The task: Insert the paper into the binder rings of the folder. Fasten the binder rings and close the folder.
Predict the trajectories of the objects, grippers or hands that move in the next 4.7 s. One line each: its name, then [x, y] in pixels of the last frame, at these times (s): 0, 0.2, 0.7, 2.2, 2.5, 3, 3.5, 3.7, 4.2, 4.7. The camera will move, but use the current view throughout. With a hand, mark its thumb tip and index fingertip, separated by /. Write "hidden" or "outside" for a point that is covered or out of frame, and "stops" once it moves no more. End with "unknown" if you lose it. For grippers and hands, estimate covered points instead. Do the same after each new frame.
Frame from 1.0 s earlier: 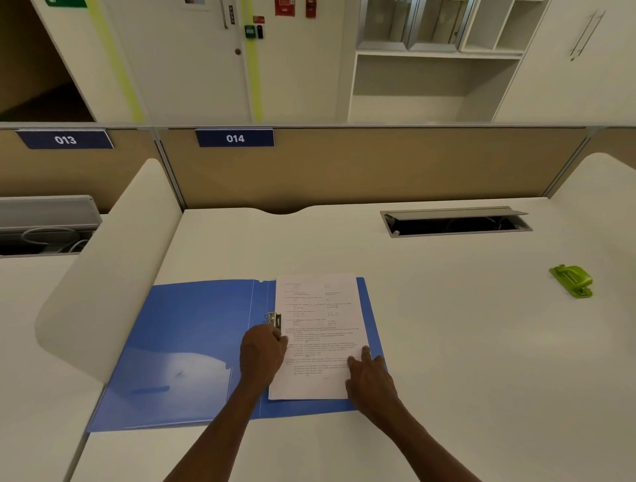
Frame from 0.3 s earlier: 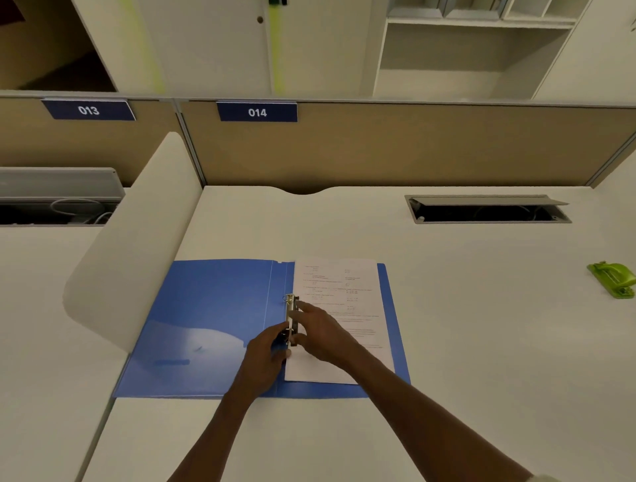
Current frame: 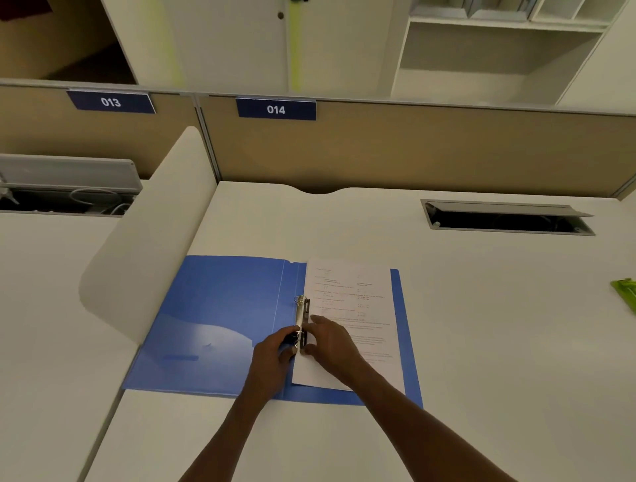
blue ring binder folder: [282, 326] [282, 326] [282, 326] [282, 326] [281, 330] [279, 331] [289, 340] [314, 333] [355, 325] [352, 330]
left hand: [295, 341]/[300, 330] [292, 343]/[294, 334] [295, 333]/[287, 337] [204, 340]/[187, 327] [183, 351]/[142, 366] [161, 337]/[140, 338] [176, 283]/[185, 282] [280, 305]/[278, 301] [334, 344]/[316, 317] [333, 352]/[316, 318]
right hand: [303, 344]/[303, 326] [304, 333]/[307, 334] [303, 334]/[308, 325] [365, 355]/[392, 340] [367, 357]/[395, 343] [366, 357]/[394, 344] [366, 357]/[393, 344] [367, 358]/[394, 344] [426, 324]/[411, 342] [380, 358]/[406, 348]

